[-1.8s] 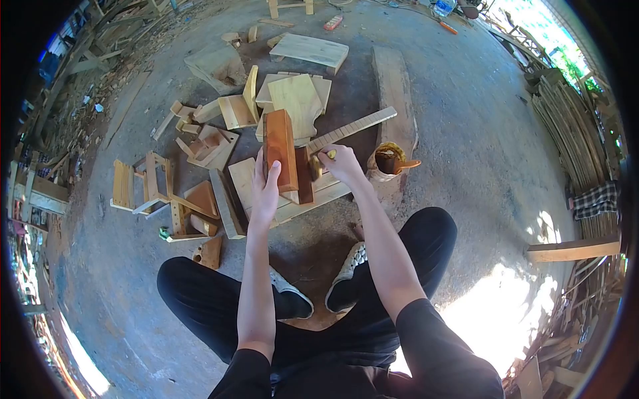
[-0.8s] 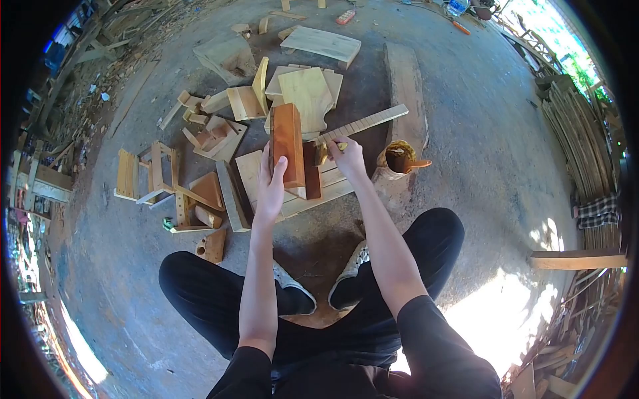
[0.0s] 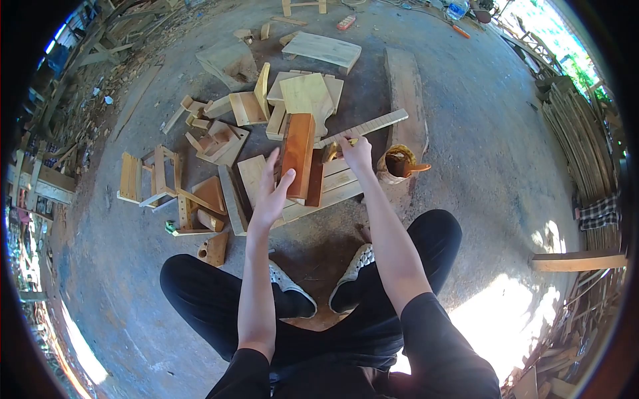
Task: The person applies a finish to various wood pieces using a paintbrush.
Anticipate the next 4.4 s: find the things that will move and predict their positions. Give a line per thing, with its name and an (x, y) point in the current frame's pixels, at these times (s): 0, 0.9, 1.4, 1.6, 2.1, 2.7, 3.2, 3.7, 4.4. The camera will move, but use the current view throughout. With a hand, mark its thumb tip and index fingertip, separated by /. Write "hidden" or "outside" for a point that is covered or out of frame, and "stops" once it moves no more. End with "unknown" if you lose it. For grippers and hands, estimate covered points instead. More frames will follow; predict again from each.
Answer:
small varnished wooden stool with reddish legs: (302, 162) (335, 141) (308, 184) (307, 189) (309, 190) (318, 182) (286, 156) (296, 183) (293, 183)
yellow-handled paintbrush: (340, 147) (411, 140) (419, 153) (417, 158) (406, 156) (403, 156) (408, 154) (412, 148) (302, 160)
left hand: (292, 169)/(276, 150) (316, 171)/(325, 141) (287, 223)/(296, 216) (285, 232)/(292, 227) (288, 228)/(299, 227) (308, 225)/(324, 209) (247, 136)/(237, 137) (262, 161)/(255, 165) (261, 166)/(248, 160)
right hand: (342, 138)/(341, 140) (409, 129)/(408, 131) (436, 144)/(427, 151) (432, 149)/(425, 156) (406, 147)/(407, 150) (404, 148)/(404, 150) (407, 147)/(408, 149) (406, 138)/(408, 145) (301, 154)/(303, 155)

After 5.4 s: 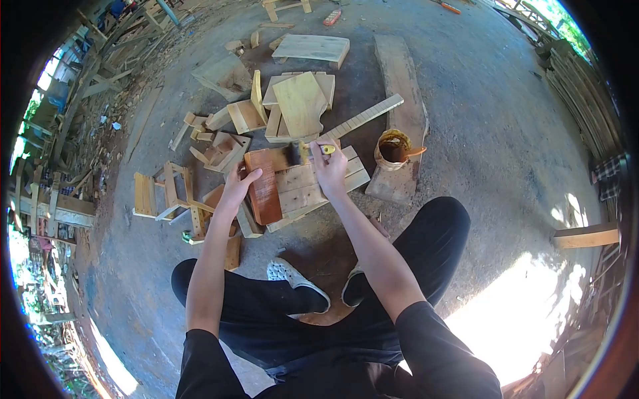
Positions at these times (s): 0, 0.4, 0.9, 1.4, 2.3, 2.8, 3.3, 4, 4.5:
yellow-handled paintbrush: (312, 152) (314, 153) (307, 166) (294, 172) (304, 171) (329, 171) (311, 173) (312, 165) (305, 167)
left hand: (260, 170)/(249, 161) (262, 168)/(249, 160) (253, 170)/(242, 171) (254, 167)/(245, 169) (256, 165)/(248, 169) (252, 170)/(246, 178) (258, 164)/(249, 172) (246, 170)/(246, 184) (245, 171)/(247, 185)
right hand: (312, 144)/(314, 146) (308, 158)/(311, 158) (307, 154)/(307, 159) (288, 165)/(293, 167) (299, 163)/(303, 164) (323, 162)/(330, 163) (305, 164)/(308, 165) (306, 166)/(313, 164) (296, 164)/(299, 167)

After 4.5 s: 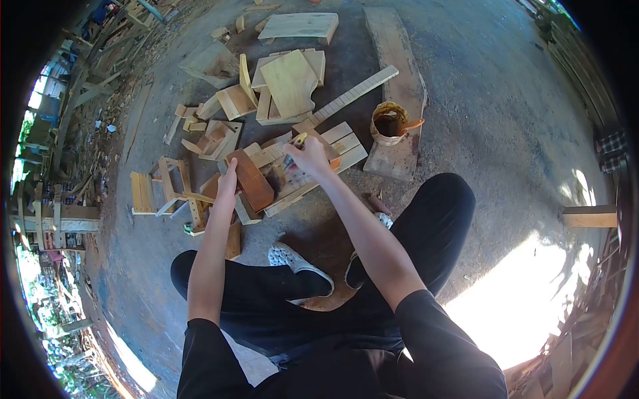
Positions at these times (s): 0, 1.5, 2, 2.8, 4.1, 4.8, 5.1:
small varnished wooden stool with reddish legs: (283, 169) (287, 167) (283, 170) (306, 176) (294, 167) (137, 201) (153, 279)
yellow-handled paintbrush: (295, 149) (317, 143) (292, 139) (334, 110) (357, 80) (341, 85) (317, 95)
left hand: (235, 158)/(239, 171) (250, 154)/(233, 160) (245, 154)/(235, 156) (282, 175)/(267, 153) (291, 211)/(298, 193) (140, 246)/(117, 236) (170, 292)/(153, 287)
right hand: (285, 146)/(288, 149) (311, 138)/(317, 136) (280, 136)/(282, 139) (332, 84)/(339, 88) (364, 57)/(363, 66) (341, 60)/(345, 61) (303, 72)/(307, 75)

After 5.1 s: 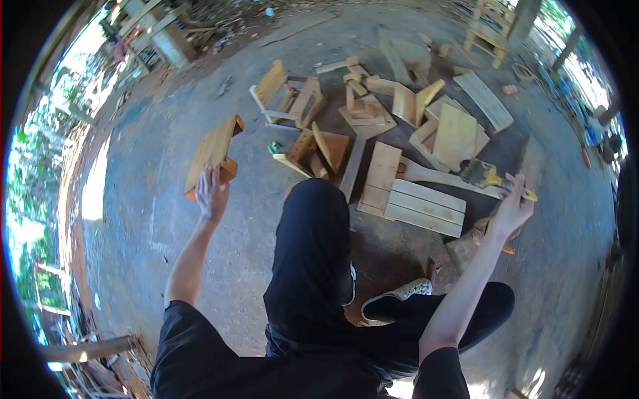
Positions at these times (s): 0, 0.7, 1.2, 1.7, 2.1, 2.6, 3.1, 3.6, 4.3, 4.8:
small varnished wooden stool with reddish legs: (214, 156) (242, 207) (242, 207) (329, 189) stops
yellow-handled paintbrush: (496, 183) (462, 166) (465, 176) (476, 187) (505, 215) (511, 236) (499, 240) (501, 246) stops
small pale three-slat wooden stool: (425, 207) (425, 207) (425, 207) (425, 207) (425, 207) (425, 207) (425, 207) (427, 207) (449, 193) (443, 199)
left hand: (224, 182)/(217, 164) (289, 243)/(288, 228) (292, 238)/(288, 223) (303, 198)/(286, 181) (345, 147)/(340, 128) (400, 180)/(396, 159) (413, 211)/(393, 188) (407, 203)/(388, 198) (448, 187)/(433, 163) (457, 203)/(437, 193)
right hand: (521, 175)/(516, 175) (483, 152)/(481, 152) (486, 162)/(482, 164) (500, 177)/(494, 177) (524, 205)/(519, 207) (524, 236)/(519, 235) (507, 243)/(506, 244) (456, 232)/(454, 238) (430, 276)/(439, 280) (434, 276)/(437, 274)

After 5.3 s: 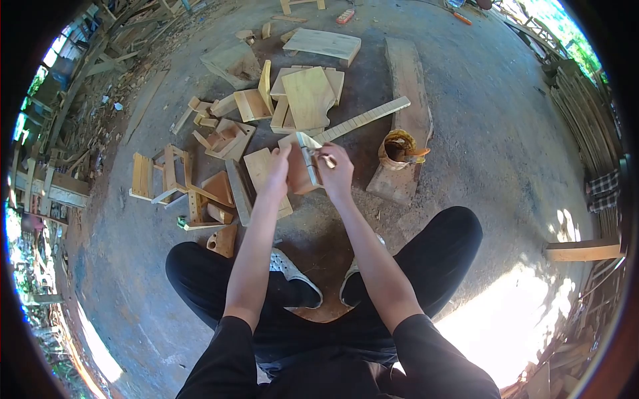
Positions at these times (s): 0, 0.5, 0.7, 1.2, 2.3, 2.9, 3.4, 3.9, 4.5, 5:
small pale three-slat wooden stool: (308, 163) (306, 166) (309, 165) (310, 166) (303, 173) (302, 171) (299, 172) (300, 171) (300, 172) (306, 173)
left hand: (286, 142)/(294, 147) (282, 148)/(272, 153) (283, 146)/(274, 153) (282, 144)/(273, 151) (262, 153)/(262, 160) (268, 150)/(262, 158) (262, 155)/(256, 163) (271, 151)/(266, 160) (276, 154)/(269, 162) (288, 155)/(278, 158)
right hand: (323, 155)/(322, 147) (316, 161)/(323, 158) (306, 159)/(311, 151) (308, 160)/(312, 152) (281, 166)/(284, 152) (306, 162)/(308, 157) (317, 169)/(326, 165) (289, 155)/(293, 144) (310, 154)/(311, 145) (297, 142)/(303, 139)

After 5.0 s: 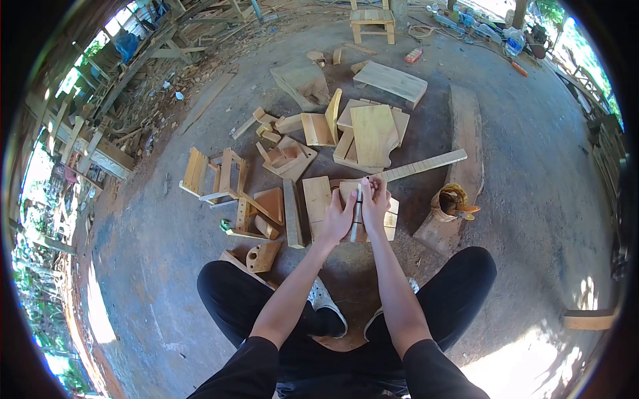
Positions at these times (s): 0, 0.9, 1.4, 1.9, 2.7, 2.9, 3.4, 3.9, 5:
left hand: (354, 192)/(342, 192) (353, 191)/(340, 190) (336, 188)/(326, 192) (331, 181)/(335, 186) (329, 188)/(319, 193) (334, 186)/(326, 191) (331, 190)/(322, 195) (330, 188)/(323, 198) (336, 186)/(329, 198)
right hand: (364, 181)/(368, 178) (378, 193)/(385, 193) (349, 194)/(356, 182) (344, 188)/(351, 176) (365, 202)/(372, 197) (356, 193)/(362, 186) (368, 202)/(374, 197) stops

